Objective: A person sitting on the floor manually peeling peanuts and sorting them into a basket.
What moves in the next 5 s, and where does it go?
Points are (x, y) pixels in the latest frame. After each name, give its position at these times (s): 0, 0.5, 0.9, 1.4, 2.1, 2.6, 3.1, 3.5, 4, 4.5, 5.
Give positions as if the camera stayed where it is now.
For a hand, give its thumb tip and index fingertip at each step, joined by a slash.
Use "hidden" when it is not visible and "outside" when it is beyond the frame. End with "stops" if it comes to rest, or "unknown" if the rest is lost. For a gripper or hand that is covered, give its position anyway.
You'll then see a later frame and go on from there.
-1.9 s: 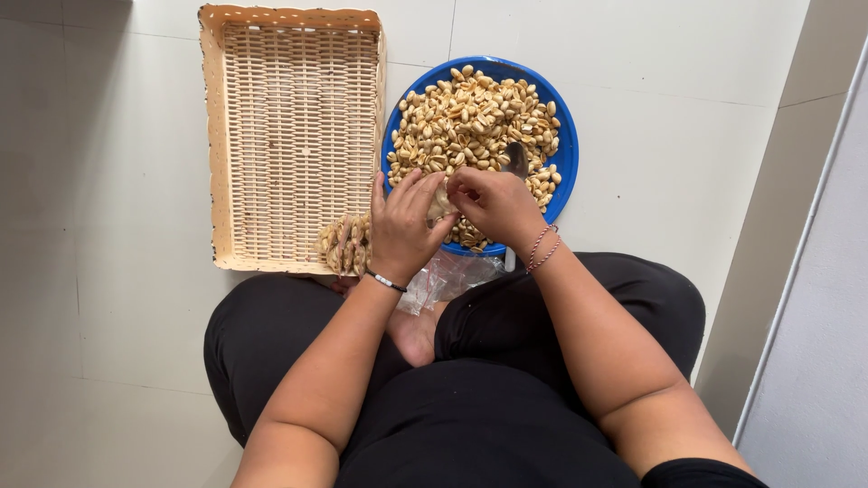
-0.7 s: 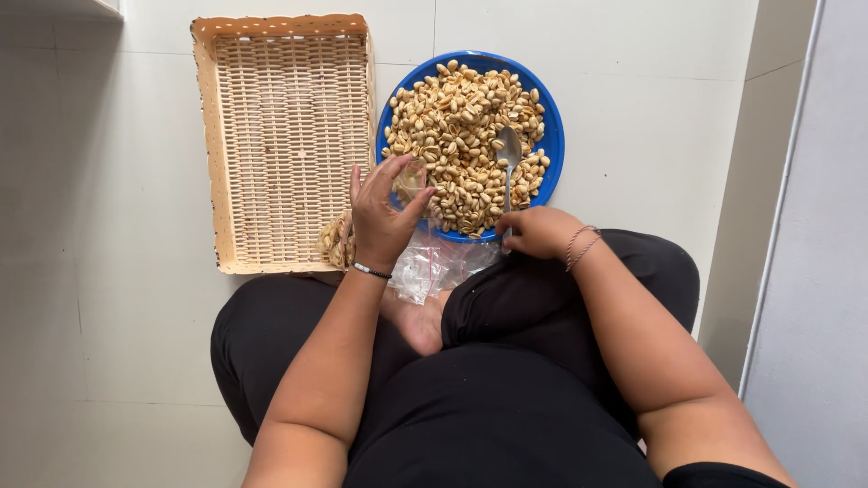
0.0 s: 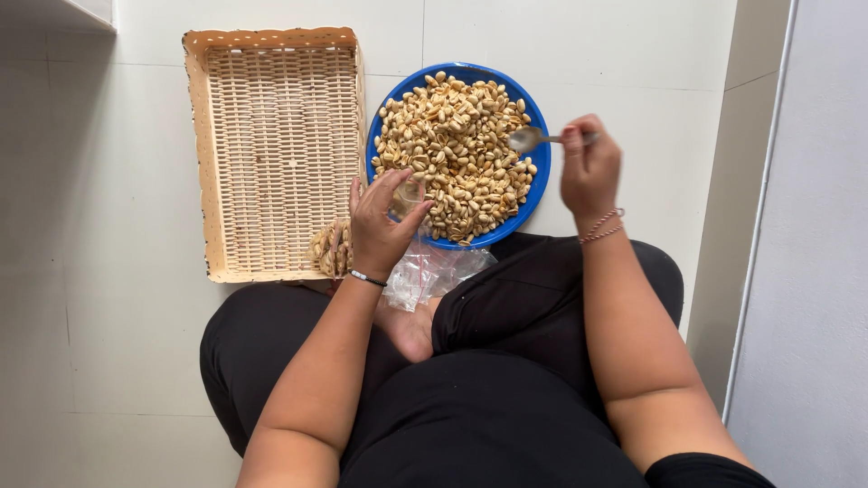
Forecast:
metal spoon: (553, 138) (540, 150) (515, 160) (496, 163) (525, 148) (524, 147) (518, 147) (513, 151) (497, 164) (490, 175) (494, 198)
small clear plastic bag: (408, 198) (408, 196) (406, 192) (410, 199) (411, 200) (412, 201) (417, 193) (431, 192) (441, 196) (453, 182) (451, 188)
left hand: (437, 205)/(411, 172) (437, 203)/(410, 169) (431, 201)/(401, 162) (436, 207)/(414, 173) (437, 208)/(415, 173) (437, 210)/(413, 176) (436, 202)/(414, 169) (442, 204)/(426, 170) (451, 210)/(441, 171) (463, 192)/(450, 153) (469, 193)/(453, 152)
right hand: (570, 125)/(559, 138) (564, 130)/(552, 148) (528, 161)/(523, 158) (503, 168)/(494, 165) (554, 126)/(531, 139) (557, 120)/(531, 135) (565, 112)/(533, 132) (555, 115)/(526, 138) (528, 130)/(504, 150) (508, 161)/(499, 167) (514, 201)/(504, 203)

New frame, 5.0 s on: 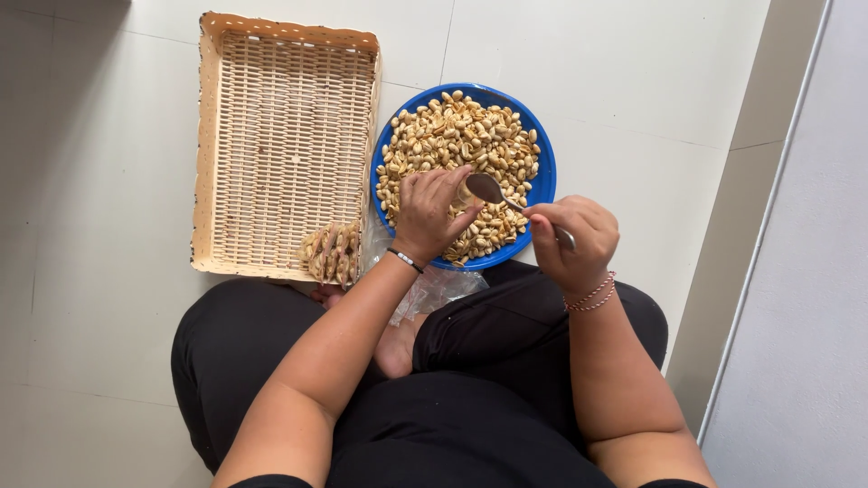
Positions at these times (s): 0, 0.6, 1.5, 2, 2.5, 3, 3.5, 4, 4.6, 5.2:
metal spoon: (518, 207) (535, 170) (528, 171) (532, 174) (492, 209) (480, 219) (518, 171) (527, 168) (530, 167) (534, 165)
small clear plastic bag: (462, 198) (433, 201) (433, 203) (440, 206) (455, 209) (443, 212) (433, 206) stops
left hand: (479, 205)/(470, 164) (448, 211)/(435, 172) (449, 214)/(432, 175) (457, 210)/(442, 173) (463, 216)/(457, 183) (462, 212)/(445, 176) (444, 212)/(432, 179) (435, 215)/(434, 188) (443, 216)/(435, 187) (445, 215)/(436, 182)
right hand: (537, 213)/(524, 214) (567, 151)/(547, 167) (575, 148)/(546, 162) (589, 144)/(554, 161) (500, 201)/(492, 208) (490, 227)/(483, 223) (547, 153)/(528, 165) (575, 147)/(546, 160) (581, 147)/(549, 157) (586, 144)/(553, 155)

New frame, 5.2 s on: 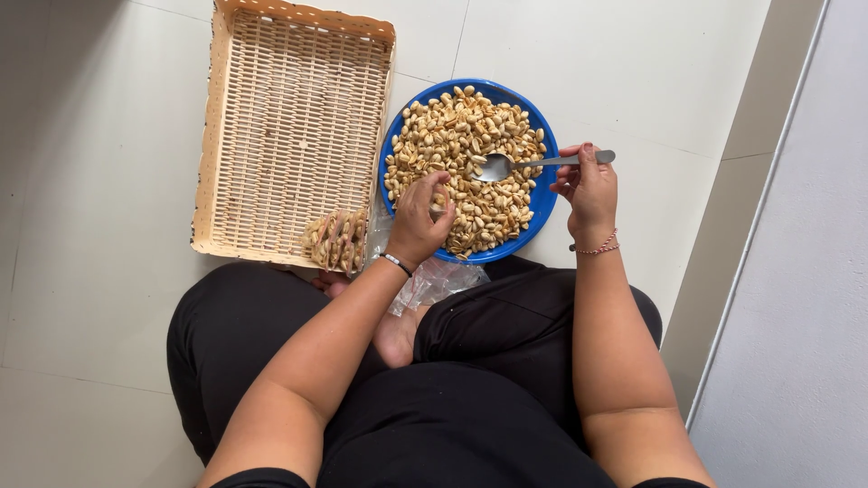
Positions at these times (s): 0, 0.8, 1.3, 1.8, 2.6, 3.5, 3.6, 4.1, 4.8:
metal spoon: (541, 163) (545, 174) (511, 199) (503, 205) (535, 178) (517, 195) stops
left hand: (452, 208)/(446, 175) (462, 212)/(447, 177) (461, 214)/(457, 183) (456, 215)/(455, 183) (460, 206)/(443, 175) (432, 207)/(434, 178) (437, 207)/(437, 172) (437, 203)/(435, 192) (439, 203)/(428, 174)
right hand: (595, 144)/(562, 153) (603, 151)/(567, 166) (531, 195)/(514, 197) (522, 207)/(506, 207) (538, 182)/(535, 178) (465, 204)/(457, 198) (451, 209)/(451, 199) (448, 200)/(450, 192) (449, 201)/(451, 195)

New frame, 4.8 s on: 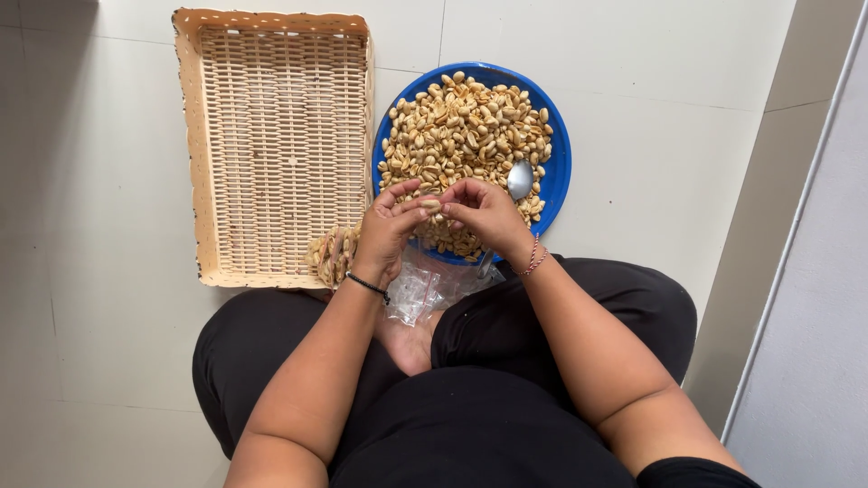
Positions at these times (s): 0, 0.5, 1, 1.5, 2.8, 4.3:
small clear plastic bag: (430, 213) (431, 210) (431, 209) (430, 209) (435, 186) (435, 197)
left hand: (430, 214)/(416, 181) (427, 205)/(414, 193) (430, 199)/(418, 187) (429, 201)/(425, 199) (437, 208)/(423, 184) (432, 205)/(421, 189)
right hand: (441, 210)/(443, 201) (438, 211)/(441, 204) (442, 205)/(442, 203) (442, 210)/(443, 201) (442, 198)/(447, 182) (440, 206)/(439, 189)

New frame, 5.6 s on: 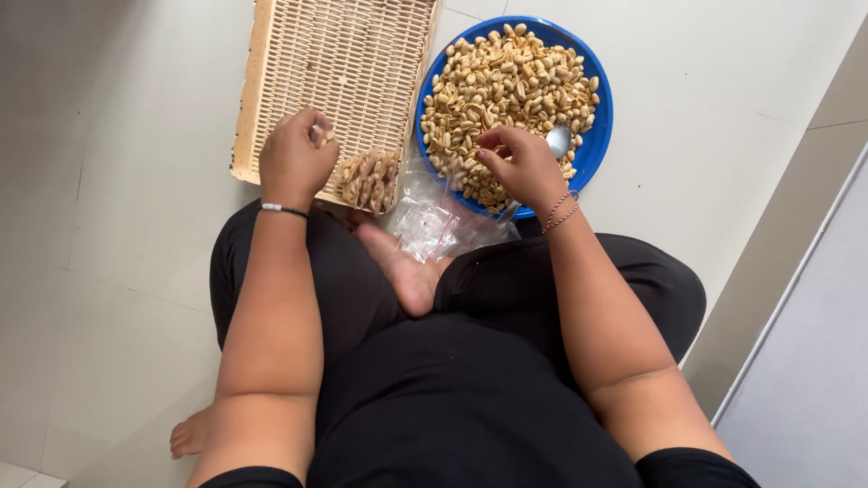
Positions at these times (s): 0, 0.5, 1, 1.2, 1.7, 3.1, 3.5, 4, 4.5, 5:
metal spoon: (555, 152) (555, 152) (555, 152) (555, 152) (555, 152) (555, 152) (555, 152) (555, 152) (555, 152) (541, 176)
small clear plastic bag: (323, 136) (340, 175) (342, 178) (339, 180) (333, 184) stops
small clear plastic bag: hidden (446, 184) (449, 190) (446, 190) (439, 182) (477, 150) (466, 158) (462, 158) (461, 147) (454, 135)
left hand: (330, 146)/(328, 132) (334, 193)/(324, 181) (347, 170)/(331, 174) (403, 151)/(400, 148) (430, 168)/(425, 166) (470, 147)/(471, 151) (454, 156)/(447, 162) (473, 177)/(475, 127) (474, 165)/(472, 120) (478, 154)/(468, 105)
right hand: (477, 155)/(480, 144) (463, 189)/(469, 190) (456, 199)/(467, 202) (457, 197)/(468, 199) (445, 199)/(451, 190) (478, 155)/(477, 154) (476, 151)/(477, 143) (485, 152)/(474, 149) (507, 148)/(493, 145) (527, 215)/(516, 206)

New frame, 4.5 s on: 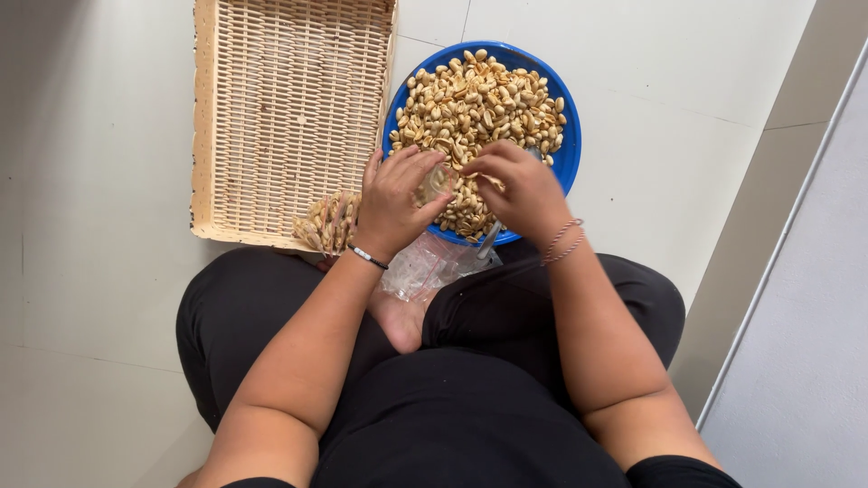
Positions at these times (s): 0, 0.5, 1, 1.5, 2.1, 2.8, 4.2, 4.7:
metal spoon: (494, 233) (517, 195) (590, 151) (548, 195) (546, 189) (556, 168) (557, 150) (553, 150)
small clear plastic bag: (437, 183) (428, 172) (423, 171) (424, 170) (436, 179) (438, 182) stops
left hand: (450, 198)/(444, 155) (453, 188)/(439, 142) (448, 185)/(434, 140) (449, 184)/(433, 140) (458, 197)/(446, 150) (458, 200)/(449, 154) (456, 200)/(447, 154) (449, 199)/(440, 160)
right hand: (481, 180)/(467, 180) (507, 236)/(496, 228) (612, 139)/(603, 147) (550, 172)/(547, 192) (553, 167)/(544, 177) (579, 162)/(563, 168) (601, 130)/(572, 138) (604, 125)/(571, 137)

